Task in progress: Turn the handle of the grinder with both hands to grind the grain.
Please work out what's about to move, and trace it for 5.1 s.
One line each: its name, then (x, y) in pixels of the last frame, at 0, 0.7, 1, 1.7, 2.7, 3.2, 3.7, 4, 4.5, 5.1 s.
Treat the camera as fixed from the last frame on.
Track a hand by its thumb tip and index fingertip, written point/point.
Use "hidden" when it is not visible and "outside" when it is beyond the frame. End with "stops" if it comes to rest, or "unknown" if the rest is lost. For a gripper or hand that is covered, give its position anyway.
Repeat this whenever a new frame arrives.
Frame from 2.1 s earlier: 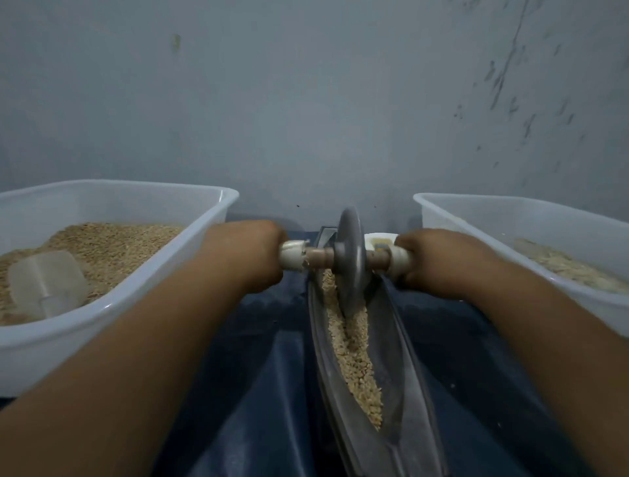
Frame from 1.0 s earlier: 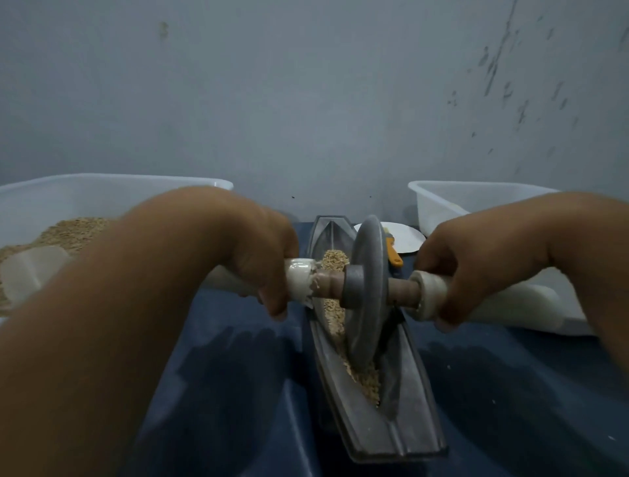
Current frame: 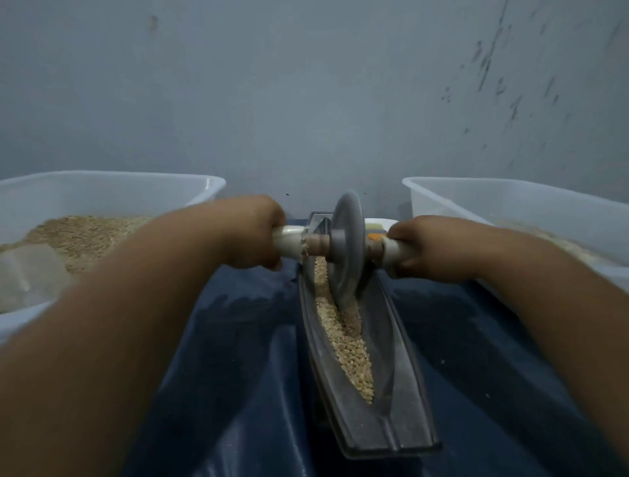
metal grinding wheel with handles: (346, 248) (337, 264) (332, 243) (342, 253) (365, 290) (342, 267) (344, 264) (370, 293) (372, 295) (376, 295)
left hand: (283, 269)/(278, 248) (265, 280)/(260, 270) (269, 281)/(272, 251) (270, 275)/(278, 260) (251, 320)/(262, 301) (255, 306)/(262, 292) (256, 290)/(268, 277) (255, 315)/(260, 298) (254, 315)/(257, 296) (248, 311)/(250, 294)
right hand: (387, 273)/(398, 262) (409, 292)/(406, 277) (395, 262)/(393, 246) (388, 278)/(398, 265) (433, 347)/(426, 318) (394, 275)/(408, 270) (397, 268)/(413, 266) (443, 356)/(432, 326) (449, 360)/(432, 331) (460, 363)/(440, 341)

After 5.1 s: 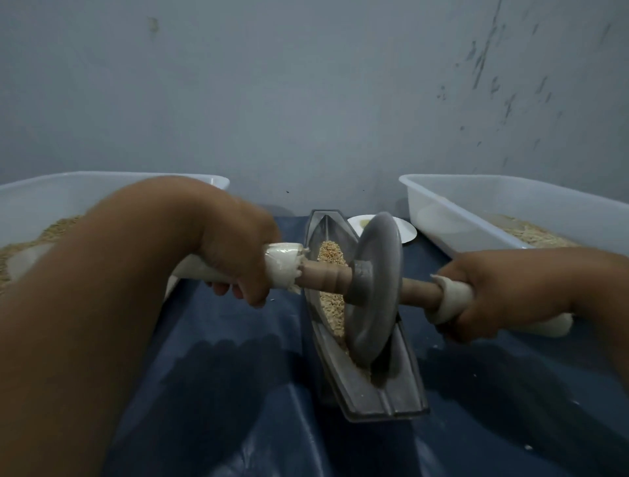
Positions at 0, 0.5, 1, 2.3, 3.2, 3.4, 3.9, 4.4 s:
metal grinding wheel with handles: (374, 286) (345, 252) (338, 249) (340, 250) (342, 252) (354, 273) stops
left hand: (257, 302)/(258, 286) (264, 275)/(271, 258) (261, 278)/(265, 263) (263, 274)/(275, 260) (266, 281)/(270, 269) (256, 309)/(257, 293) (252, 309)/(253, 292) (252, 305)/(255, 288)
right hand: (449, 346)/(432, 326) (388, 284)/(398, 268) (393, 264)/(398, 255) (403, 265)/(407, 256) (397, 267)/(401, 261) (422, 320)/(422, 299) (429, 326)/(429, 301) (429, 328)/(428, 305)

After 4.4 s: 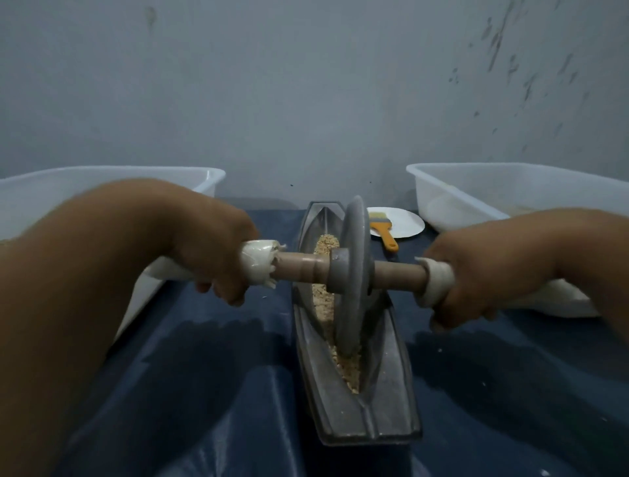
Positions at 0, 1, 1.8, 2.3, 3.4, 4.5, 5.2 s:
metal grinding wheel with handles: (352, 272) (359, 280) (339, 248) (349, 263) (339, 250) (333, 242) (331, 237)
left hand: (236, 304)/(240, 286) (222, 319)/(229, 305) (245, 275)/(251, 263) (242, 287)/(249, 270) (268, 257)/(262, 245) (261, 260)/(266, 244) (257, 245)/(258, 240)
right hand: (431, 331)/(431, 305) (441, 345)/(437, 319) (400, 266)/(410, 258) (421, 312)/(425, 290) (396, 256)/(417, 256) (396, 253)/(403, 246) (398, 248)/(402, 242)

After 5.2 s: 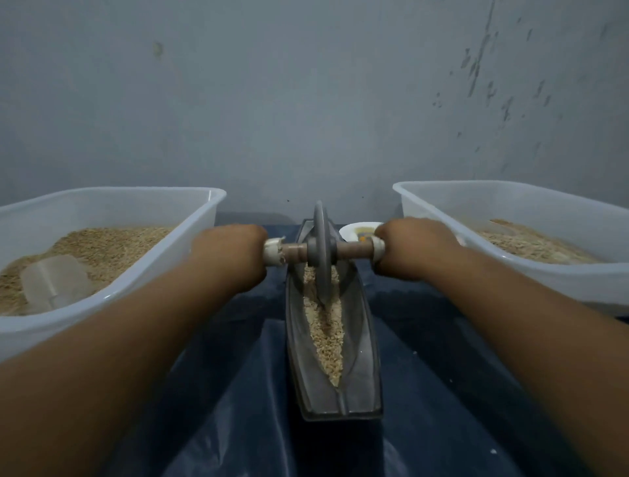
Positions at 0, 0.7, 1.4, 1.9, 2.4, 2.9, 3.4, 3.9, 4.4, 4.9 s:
metal grinding wheel with handles: (321, 252) (338, 294) (328, 258) (336, 291) (327, 266) (342, 288) (331, 288) (340, 296) (339, 296) (335, 292)
left hand: (255, 259)/(256, 256) (239, 299)/(237, 294) (260, 272)/(262, 261) (249, 300)/(248, 293) (259, 279)/(261, 269) (254, 275)/(249, 276) (247, 302)/(246, 297) (243, 304)/(242, 296) (244, 304)/(239, 293) (245, 304)/(245, 295)
right hand: (381, 261)/(385, 256) (404, 319)/(419, 308) (379, 273)/(387, 265) (398, 315)/(411, 303) (380, 282)/(391, 274) (391, 315)/(404, 306) (392, 308)/(406, 295) (400, 321)/(409, 306) (398, 331)/(396, 307) (397, 315)/(409, 303)

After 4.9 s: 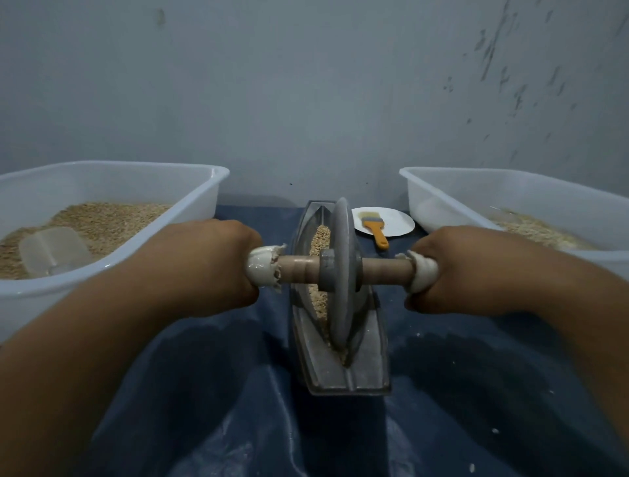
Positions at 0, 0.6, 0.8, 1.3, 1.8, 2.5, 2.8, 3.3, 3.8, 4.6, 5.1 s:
metal grinding wheel with handles: (341, 271) (334, 259) (342, 272) (336, 261) (336, 262) (333, 248) (335, 257) (333, 255) (329, 216) (340, 221) (336, 223)
left hand: (248, 280)/(249, 271) (252, 265)/(252, 260) (244, 277)/(242, 269) (243, 272)/(242, 264) (240, 276)/(240, 265) (250, 245)/(247, 245) (242, 261)/(239, 258) (244, 263)/(247, 255) (259, 215)/(261, 212) (270, 214)/(273, 206) (275, 223)/(278, 214)
right hand: (403, 296)/(416, 284) (394, 263)/(411, 266) (408, 307)/(412, 292) (401, 279)/(412, 273) (398, 289)/(412, 276) (392, 248)/(409, 253) (396, 267)/(415, 264) (395, 265)/(408, 262) (380, 230)/(386, 222) (376, 241)/(379, 235) (369, 239)/(376, 232)

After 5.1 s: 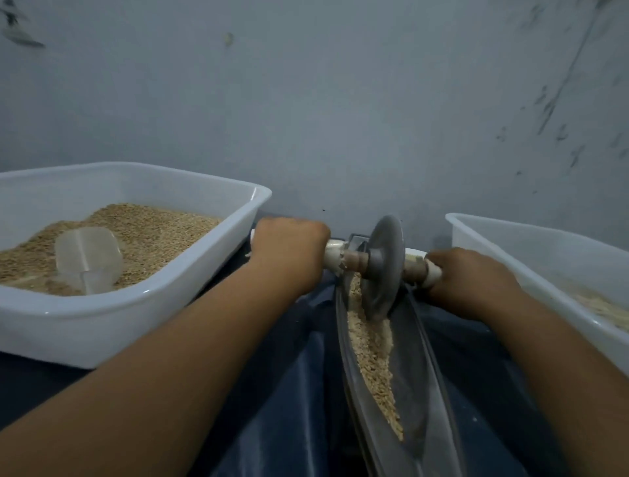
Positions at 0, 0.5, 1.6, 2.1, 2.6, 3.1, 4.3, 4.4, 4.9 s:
metal grinding wheel with handles: (382, 267) (377, 286) (383, 304) (379, 314) (378, 295) (380, 274) (379, 267) (380, 276) (380, 268)
left hand: (317, 256)/(321, 247) (307, 285)/(307, 273) (303, 291)/(306, 284) (289, 311)/(294, 301) (303, 286)/(307, 278) (313, 259)/(318, 253) (312, 264)/(317, 256) (306, 281)/(313, 269) (315, 259)/(321, 253)
right hand: (415, 289)/(425, 283) (422, 297)/(435, 298) (431, 323)/(446, 322) (435, 344)/(450, 336) (421, 318)/(441, 313) (419, 309)/(428, 300) (421, 287)/(429, 284) (418, 311)/(429, 297) (421, 290)/(429, 287)

